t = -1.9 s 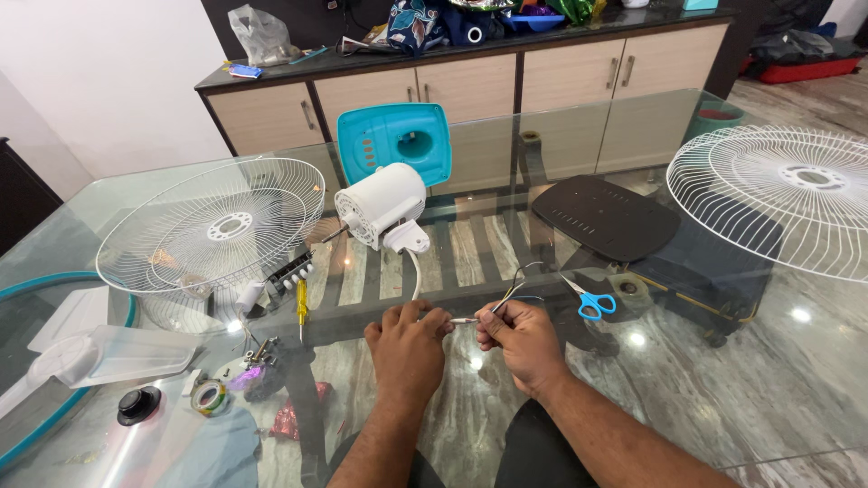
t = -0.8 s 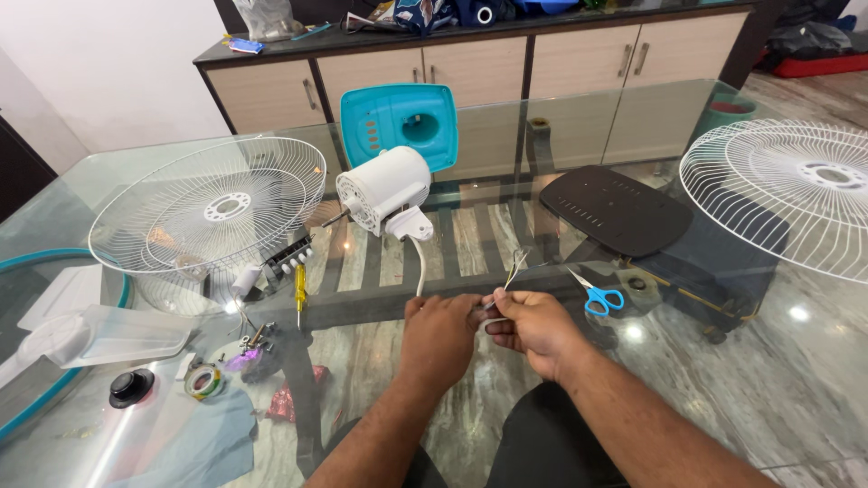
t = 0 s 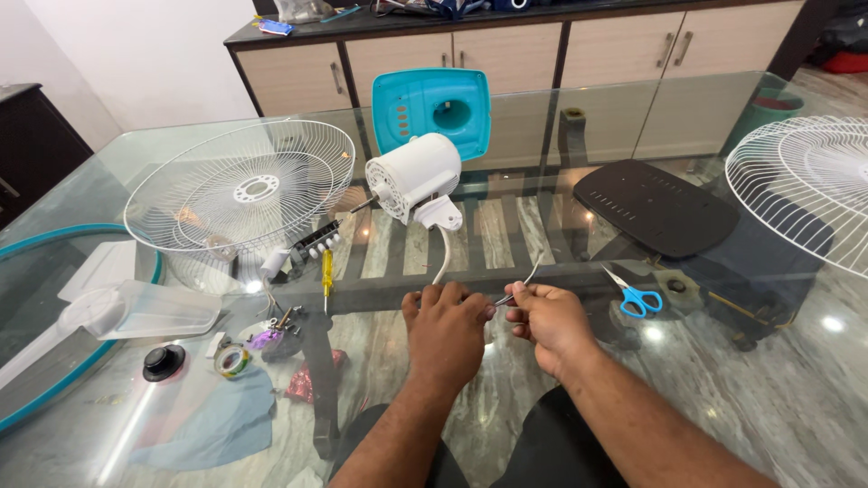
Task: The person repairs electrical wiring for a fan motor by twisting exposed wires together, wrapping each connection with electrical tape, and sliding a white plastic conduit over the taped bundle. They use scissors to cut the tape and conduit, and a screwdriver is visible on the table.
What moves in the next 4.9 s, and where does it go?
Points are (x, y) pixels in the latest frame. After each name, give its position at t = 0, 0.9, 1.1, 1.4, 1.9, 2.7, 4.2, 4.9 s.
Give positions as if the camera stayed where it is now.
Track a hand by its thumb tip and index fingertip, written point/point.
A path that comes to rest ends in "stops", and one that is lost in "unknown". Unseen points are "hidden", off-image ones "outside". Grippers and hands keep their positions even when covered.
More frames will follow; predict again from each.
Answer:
white motor cable with exposed wires: (435, 282) (400, 291) (423, 315) (423, 315) (423, 315) (423, 315) (415, 313) (415, 316)
yellow-green tape roll: (233, 362) (233, 362) (233, 362) (233, 362) (306, 365) (436, 370) (502, 322) (494, 345)
left hand: (485, 310)/(485, 310) (475, 325)/(471, 297) (422, 325)/(418, 297) (363, 358)/(360, 344) (223, 338)/(209, 327) (439, 381)/(432, 364) (481, 335)/(477, 305) (480, 334)/(478, 324)
right hand: (517, 284)/(508, 291) (495, 301)/(501, 287) (515, 303)/(559, 271) (539, 286)/(560, 266) (509, 290)/(522, 280) (491, 368)/(472, 334) (512, 312)/(499, 305) (497, 330)/(485, 325)

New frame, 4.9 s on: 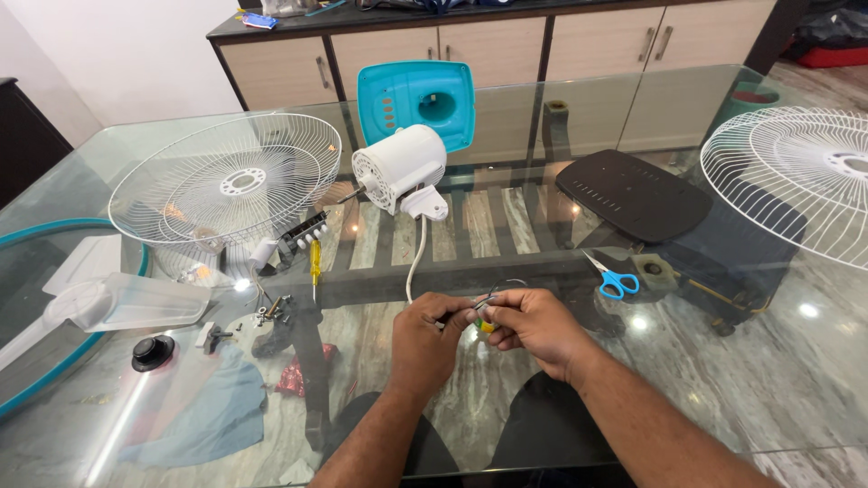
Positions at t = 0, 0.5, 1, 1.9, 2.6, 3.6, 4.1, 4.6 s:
yellow-green tape roll: (487, 320) (478, 328) (495, 288) (488, 269) (493, 320) (513, 305) (511, 321) (502, 281)
left hand: (473, 314)/(471, 303) (470, 307)/(466, 304) (488, 318)/(488, 313) (481, 314)/(480, 304) (457, 302)/(452, 288) (477, 316)/(485, 305) (464, 308)/(466, 299) (487, 316)/(487, 311)
right hand: (489, 310)/(478, 306) (486, 345)/(489, 337) (498, 282)/(491, 291) (510, 261)/(490, 268) (492, 326)/(502, 329) (529, 319)/(505, 311) (511, 341)/(519, 332) (511, 311)/(502, 284)

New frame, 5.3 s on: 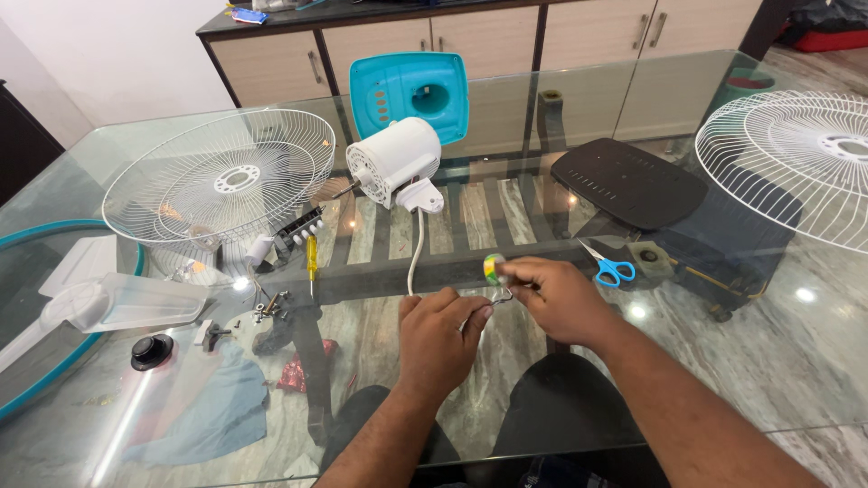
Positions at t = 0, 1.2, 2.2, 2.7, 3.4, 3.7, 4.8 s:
yellow-green tape roll: (494, 270) (501, 273) (496, 266) (503, 273) (479, 274) (484, 286) (494, 329)
left hand: (491, 310)/(484, 306) (480, 312)/(477, 311) (486, 312)/(483, 313) (483, 310)/(480, 311) (489, 318)/(486, 316) (479, 307)/(474, 304) (462, 296)/(448, 309)
right hand: (512, 292)/(496, 270) (520, 297)/(481, 281) (515, 291)/(484, 271) (524, 298)/(493, 279) (498, 296)/(454, 281) (483, 309)/(484, 307) (498, 327)/(494, 344)

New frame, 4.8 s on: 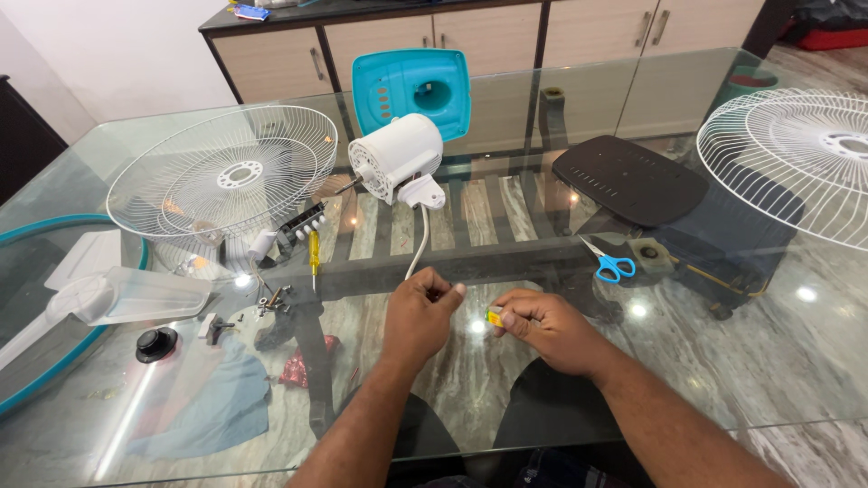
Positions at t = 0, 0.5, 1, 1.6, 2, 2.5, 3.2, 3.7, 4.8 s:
white motor cable with exposed wires: (410, 274) (404, 291) (401, 299) (398, 307) (396, 301) (392, 298) (396, 291) (397, 290) (404, 282)
yellow-green tape roll: (495, 317) (497, 318) (504, 306) (457, 319) stops
blue-handled scissors: (608, 262) (608, 262) (608, 262) (608, 262) (571, 270) (541, 284) (477, 341) (463, 333) (644, 271)
left hand: (463, 287)/(449, 300) (460, 288)/(455, 288) (463, 303)/(457, 307) (463, 318)/(462, 310) (456, 315)/(457, 307) (454, 312)/(454, 305) (454, 308)/(452, 298) (449, 309)/(447, 300) (448, 303)/(441, 289)
right hand: (499, 318)/(494, 334) (497, 318)/(495, 330) (505, 323)/(505, 297) (598, 262)/(612, 235) (577, 287)/(580, 279) (561, 301)/(553, 282) (491, 337)/(475, 345) (498, 304)/(467, 351) (670, 291)/(649, 269)

